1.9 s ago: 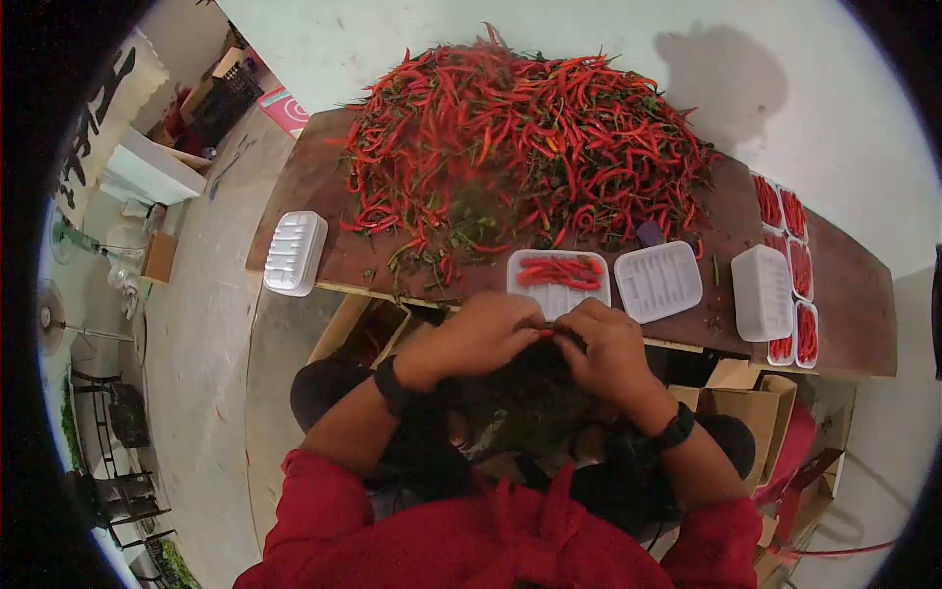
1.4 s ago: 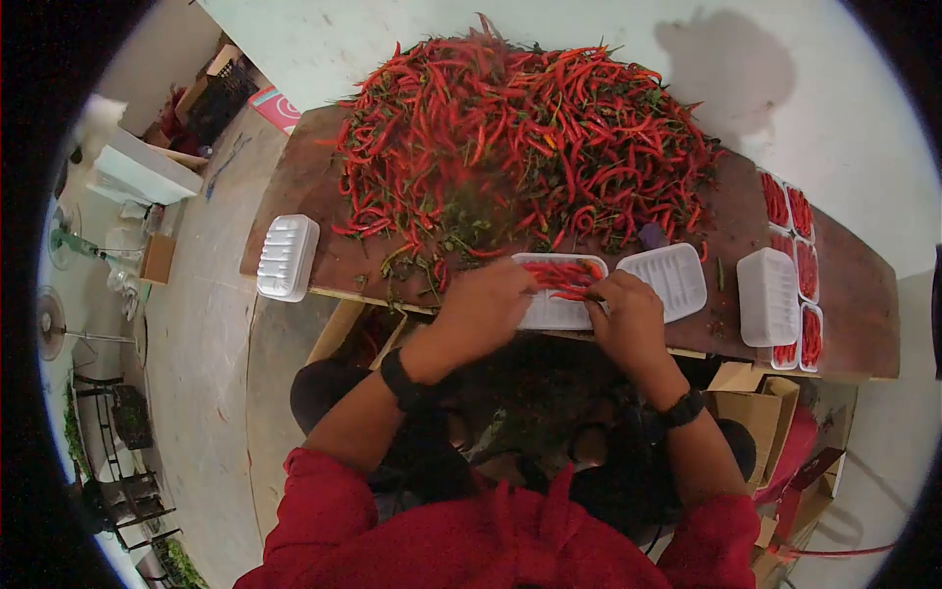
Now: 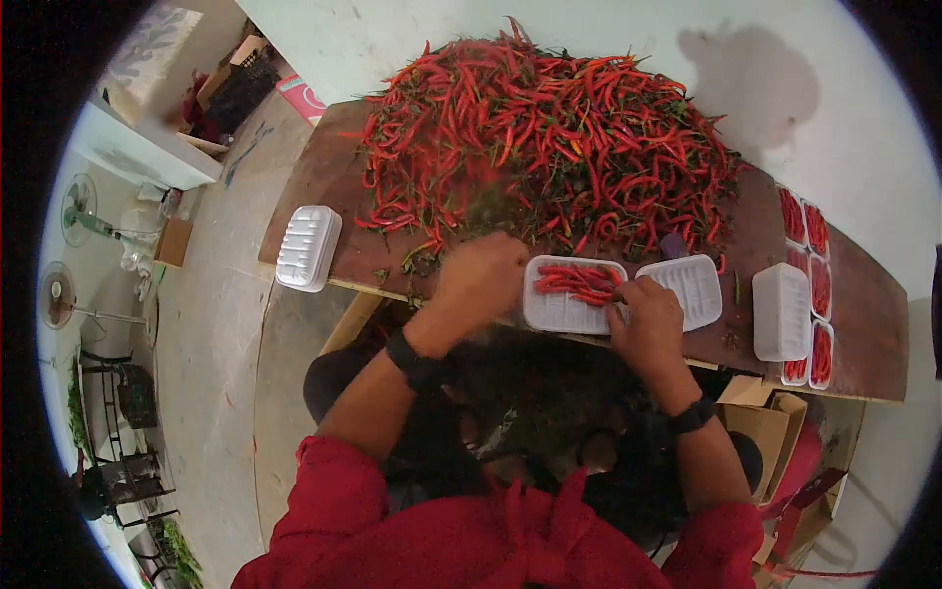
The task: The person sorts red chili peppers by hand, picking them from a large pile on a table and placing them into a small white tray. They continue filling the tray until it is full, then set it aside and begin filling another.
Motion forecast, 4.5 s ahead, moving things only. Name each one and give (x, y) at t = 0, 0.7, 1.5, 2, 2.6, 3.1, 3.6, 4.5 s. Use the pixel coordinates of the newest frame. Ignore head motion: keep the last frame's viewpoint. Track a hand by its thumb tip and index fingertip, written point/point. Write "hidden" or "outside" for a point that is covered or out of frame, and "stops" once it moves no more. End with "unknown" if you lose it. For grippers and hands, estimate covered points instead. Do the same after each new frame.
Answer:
small red chili pepper: hidden (536, 302) (553, 374) (629, 325) (737, 295) hidden hidden hidden
left hand: (520, 275)/(524, 261) (519, 311)/(522, 296) (527, 343)/(535, 328) (548, 354)/(548, 341) (557, 370)/(559, 354) (534, 379)/(533, 360) (540, 435)/(543, 416) (425, 263)/(424, 251)
right hand: (611, 310)/(617, 299) (592, 328)/(593, 299) (568, 381)/(571, 374) (634, 323)/(630, 306) (731, 299)/(735, 296) (721, 261)/(728, 260) (563, 254)/(556, 235) (550, 335)/(550, 323)

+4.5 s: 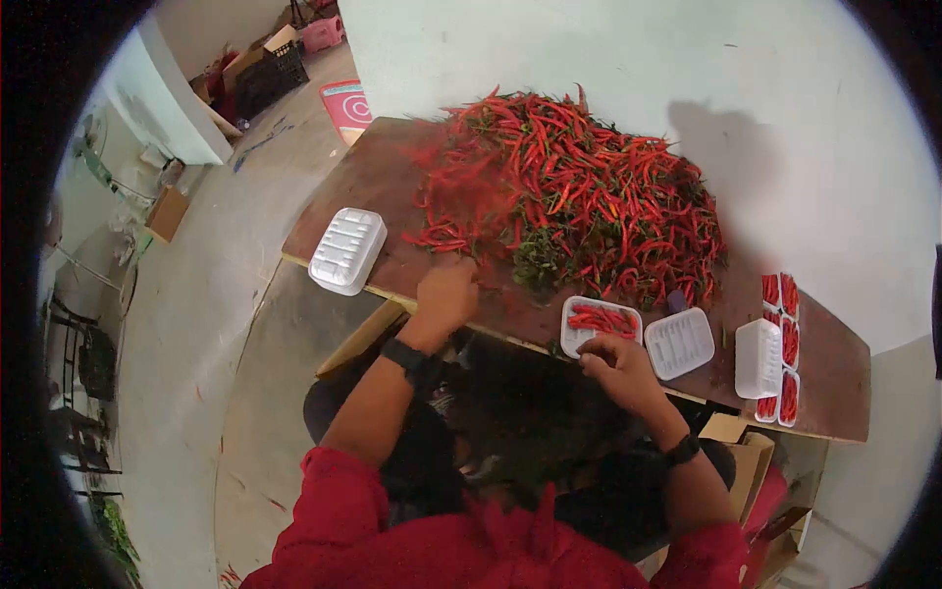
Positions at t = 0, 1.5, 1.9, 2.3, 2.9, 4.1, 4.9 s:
left hand: (471, 287)/(471, 276) (509, 321)/(503, 302) (518, 333)/(515, 322) (515, 340)/(507, 333) (518, 329)/(525, 310) (583, 310)/(589, 293) (579, 308)/(581, 295)
right hand: (587, 360)/(584, 351) (592, 376)/(593, 367) (572, 375)/(575, 367) (574, 373)/(574, 365) (591, 379)/(592, 371) (614, 381)/(616, 371) (615, 384)/(615, 373)

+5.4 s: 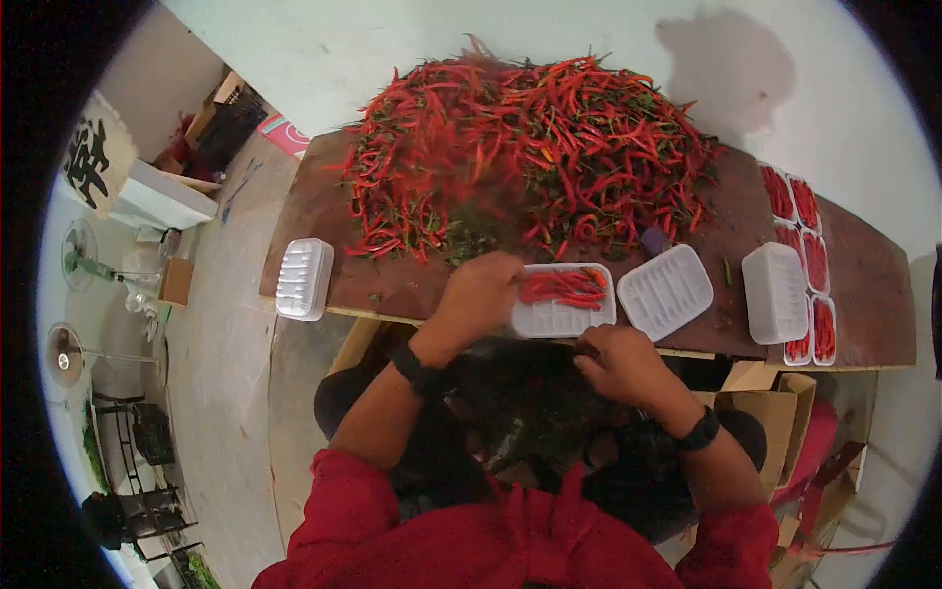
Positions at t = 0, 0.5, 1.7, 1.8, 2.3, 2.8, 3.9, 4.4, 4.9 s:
red chili pepper: hidden hidden (418, 237) (428, 229) (555, 328) (550, 372) (557, 323) (562, 303) (562, 300)
left hand: (515, 286)/(516, 273) (429, 240)/(427, 217) (409, 254)/(404, 242) (406, 247)/(401, 238) (528, 330)/(535, 345) (533, 385)/(528, 372) (540, 332)/(542, 321) (539, 310)/(539, 303) (542, 313)/(540, 301)
right hand: (581, 363)/(582, 349) (580, 363)/(584, 348) (561, 365)/(565, 352) (559, 356)/(560, 342) (556, 339)/(553, 321) (536, 385)/(535, 371) (572, 327)/(572, 316) (584, 316)/(584, 301) (580, 316)/(579, 305)

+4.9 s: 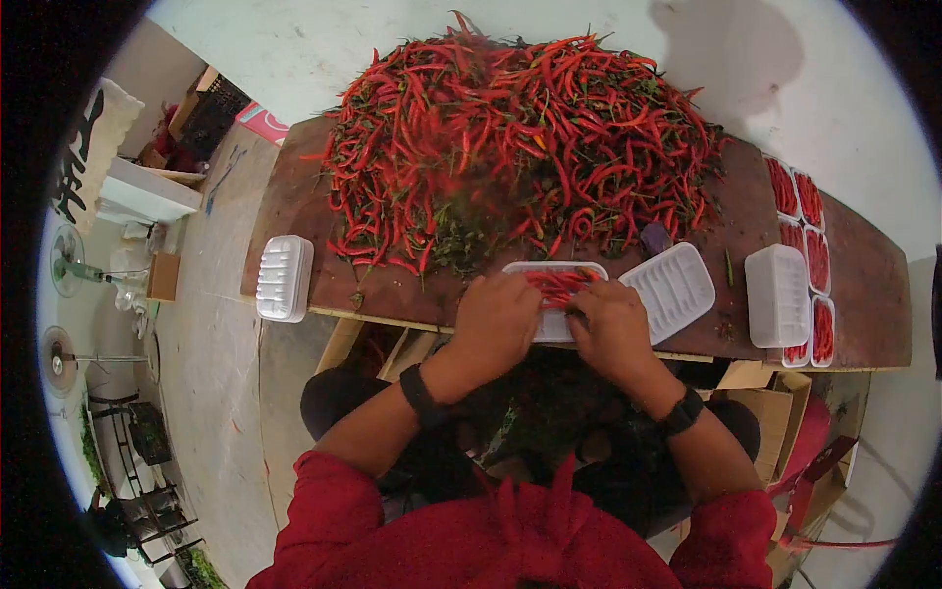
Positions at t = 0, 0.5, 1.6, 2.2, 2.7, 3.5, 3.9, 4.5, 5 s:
red chili pepper: hidden hidden (443, 295) (545, 335) (541, 349) (570, 325) (542, 345) (560, 314) (561, 310)
left hand: (533, 317)/(532, 304) (528, 305)/(527, 291) (439, 308)/(439, 283) (527, 364)/(531, 339) (529, 357)/(528, 333) (535, 378)/(538, 370) (529, 355)/(529, 335) (544, 318)/(541, 309) (546, 318)/(549, 307)
right hand: (575, 319)/(574, 307) (570, 319)/(568, 305) (552, 348)/(553, 335) (550, 351)/(545, 344) (550, 353)/(554, 340) (581, 322)/(575, 323) (556, 358)/(558, 346) (578, 325)/(578, 312) (579, 322)/(585, 311)

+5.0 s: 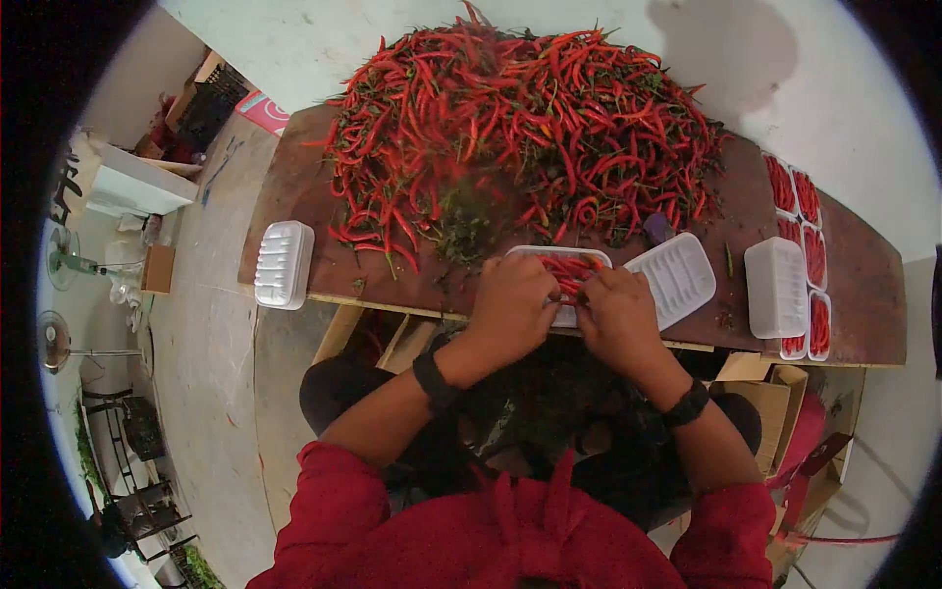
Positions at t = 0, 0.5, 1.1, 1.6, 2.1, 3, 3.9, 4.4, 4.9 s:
red chili pepper: hidden hidden hidden (453, 267) (548, 332) (546, 318) (558, 291) (554, 290) hidden
left hand: (552, 304)/(554, 293) (545, 297)/(547, 284) (436, 253)/(426, 245) (444, 277)/(445, 260) (540, 363)/(534, 340) (531, 325)/(529, 311) (530, 300)/(532, 289) (530, 297)/(528, 288) (490, 266)/(479, 250)
right hand: (584, 308)/(590, 298) (586, 305)/(590, 289) (594, 298)/(600, 286) (587, 315)/(592, 303) (548, 356)/(548, 341) (569, 327)/(569, 316) (581, 300)/(584, 289) (580, 304)/(581, 289) (580, 309)/(586, 297)

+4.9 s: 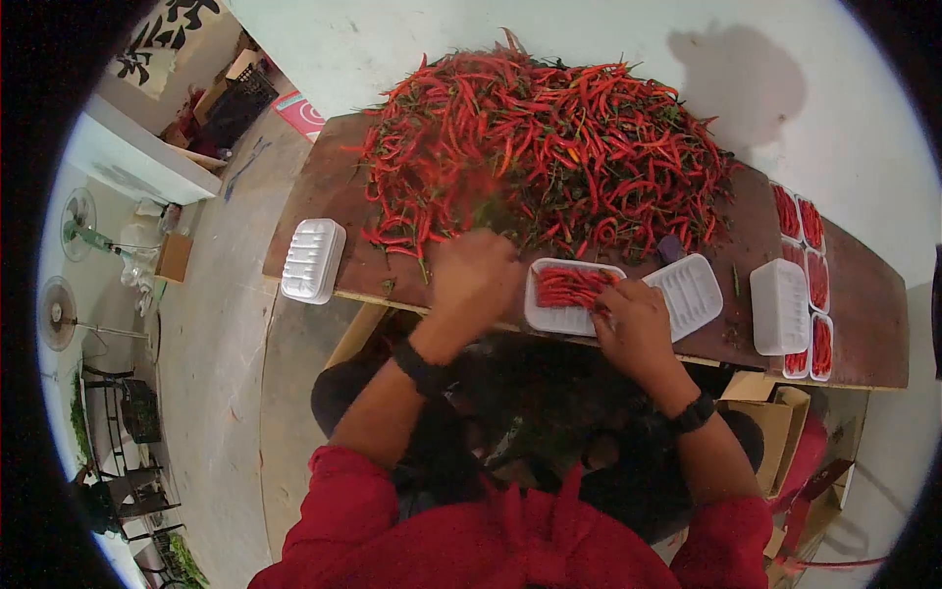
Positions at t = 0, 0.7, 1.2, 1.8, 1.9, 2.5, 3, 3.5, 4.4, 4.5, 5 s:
red chili pepper: hidden (483, 246) (572, 324) (572, 319) (573, 318) (572, 308) (579, 306) (582, 303) hidden hidden hidden
red chili pepper: hidden hidden hidden hidden hidden hidden hidden hidden (452, 244) (454, 246) (485, 274)
left hand: (518, 273)/(510, 257) (465, 271)/(462, 246) (544, 341)/(552, 320) (555, 320)/(554, 298) (559, 323)/(561, 307) (537, 292)/(543, 285) (556, 307)/(561, 295) (562, 311)/(565, 295) (439, 243)/(441, 221) (442, 248)/(444, 227) (471, 252)/(477, 255)
right hand: (598, 318)/(604, 306) (583, 331)/(586, 315) (570, 342)/(573, 330) (598, 332)/(594, 318) (596, 331)/(593, 319) (603, 323)/(600, 311) (599, 319)/(600, 305) (600, 316)/(604, 302) (611, 309)/(617, 289) (612, 310)/(619, 293) (583, 334)/(587, 323)

